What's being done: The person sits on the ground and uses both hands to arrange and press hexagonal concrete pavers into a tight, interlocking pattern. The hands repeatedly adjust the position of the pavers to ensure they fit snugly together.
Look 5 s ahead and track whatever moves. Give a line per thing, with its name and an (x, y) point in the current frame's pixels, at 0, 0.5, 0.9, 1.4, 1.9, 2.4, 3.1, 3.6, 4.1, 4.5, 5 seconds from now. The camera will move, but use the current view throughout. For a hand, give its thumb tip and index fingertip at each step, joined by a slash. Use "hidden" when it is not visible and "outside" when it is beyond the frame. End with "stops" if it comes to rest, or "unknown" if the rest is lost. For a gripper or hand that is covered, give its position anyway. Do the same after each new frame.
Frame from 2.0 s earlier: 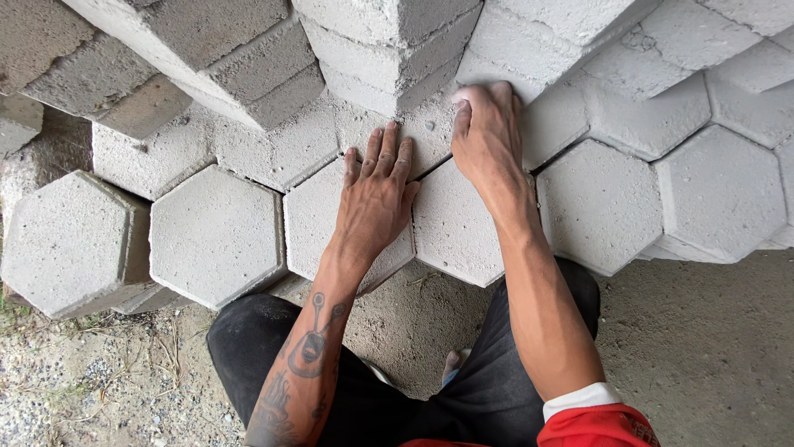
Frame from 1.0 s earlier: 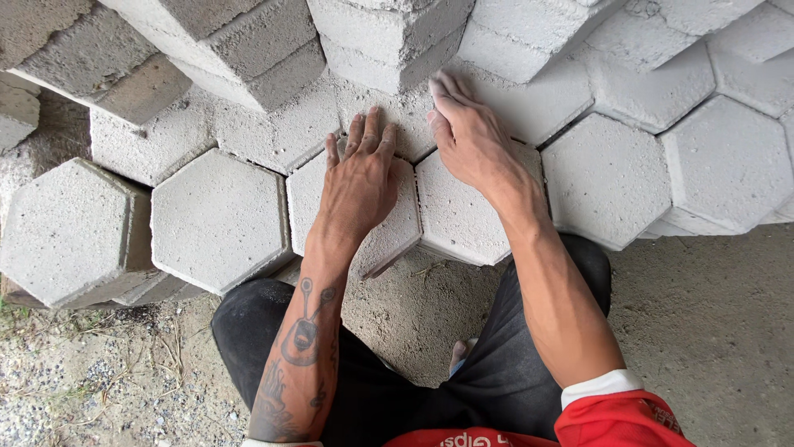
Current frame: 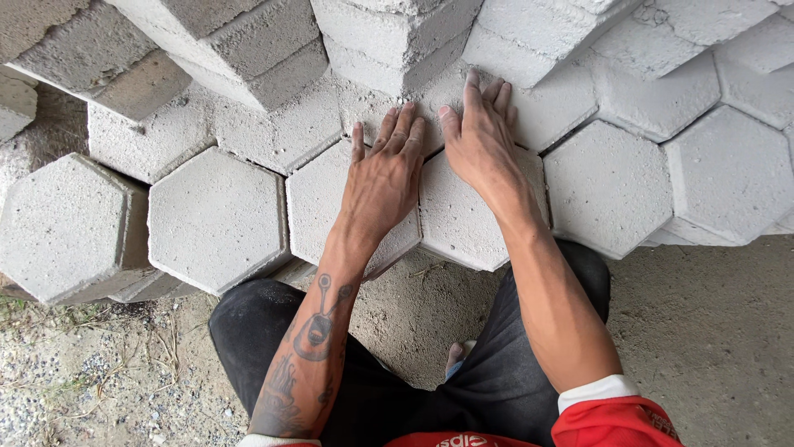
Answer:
left hand: (420, 159)/(420, 121) (413, 155)/(403, 116) (414, 163)/(407, 119) (411, 159)/(404, 120) (394, 161)/(386, 116) (379, 151)/(377, 114) (427, 151)/(391, 110) (352, 157)/(329, 122) (361, 175)/(346, 133) stops
right hand: (446, 108)/(475, 72) (428, 106)/(460, 66) (444, 93)/(448, 62) (464, 82)/(451, 57) (435, 108)/(426, 74) (426, 135)/(420, 97) (468, 115)/(467, 87) (420, 124)/(440, 83) (393, 148)/(419, 88) (390, 162)/(419, 99) (425, 131)/(429, 90)

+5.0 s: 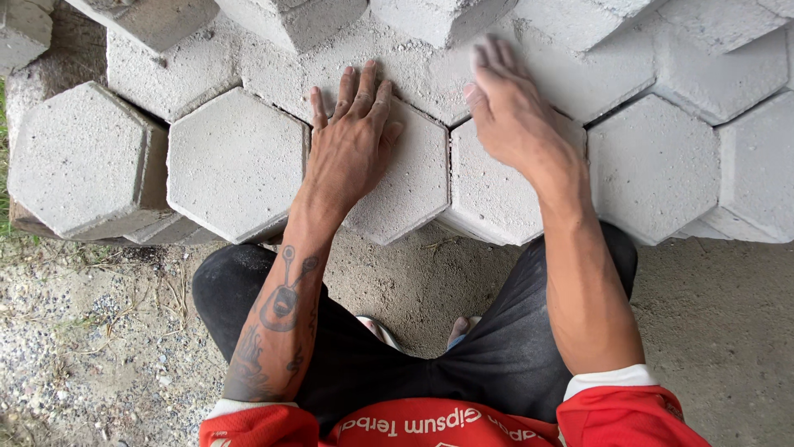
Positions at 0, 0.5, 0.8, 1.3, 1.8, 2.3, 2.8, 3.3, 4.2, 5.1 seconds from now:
left hand: (396, 130)/(387, 83) (439, 132)/(423, 76) (402, 112)/(375, 62) (399, 145)/(389, 93) (387, 113)/(373, 92) (393, 127)/(374, 80) (325, 158)/(303, 109) (299, 160)/(286, 103) (271, 126)/(275, 103) (330, 104)/(318, 65)
right hand: (471, 87)/(479, 41) (484, 99)/(507, 58) (430, 121)/(446, 69) (417, 130)/(434, 77) (426, 137)/(441, 82) (416, 125)/(437, 86) (394, 105)/(421, 83) (359, 98)/(404, 76) (260, 74)/(311, 38) (375, 91)/(383, 64)

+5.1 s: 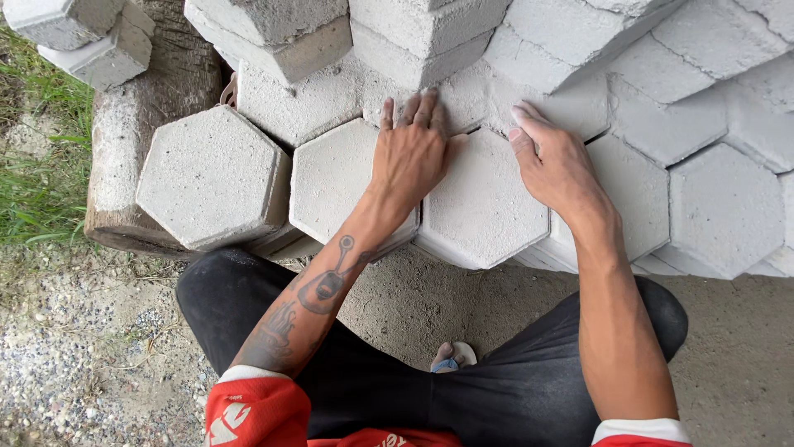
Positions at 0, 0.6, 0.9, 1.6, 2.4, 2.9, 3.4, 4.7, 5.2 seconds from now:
left hand: (451, 138)/(440, 104) (461, 166)/(450, 120) (454, 182)/(453, 125) (444, 192)/(430, 126) (354, 115)/(328, 71) (316, 108)/(310, 81) (324, 123)/(297, 95) (365, 146)/(367, 119) (351, 139)/(356, 114)
right hand: (509, 130)/(509, 106) (491, 138)/(495, 118) (486, 153)/(494, 116) (466, 164)/(484, 120) (362, 141)/(365, 113) (356, 123)/(355, 92) (381, 131)/(381, 105) (419, 149)/(425, 146) (391, 139)/(404, 101)

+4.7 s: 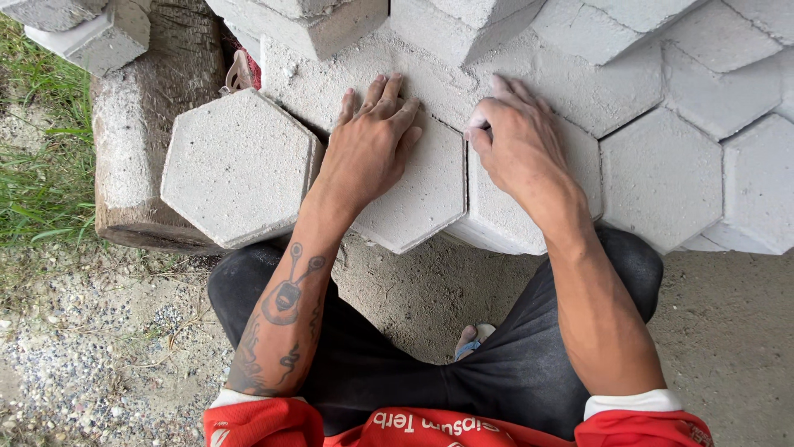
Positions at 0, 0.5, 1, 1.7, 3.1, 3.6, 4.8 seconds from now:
left hand: (416, 130)/(416, 100) (400, 123)/(402, 94) (473, 151)/(469, 115) (413, 93)/(354, 59) (338, 110)/(307, 75) (375, 210)/(384, 177) (405, 205)/(387, 151)
right hand: (472, 132)/(478, 128) (448, 122)/(458, 79) (491, 118)/(496, 85) (485, 118)/(491, 83) (428, 133)/(430, 94) (459, 196)/(413, 204) (473, 189)/(463, 149)

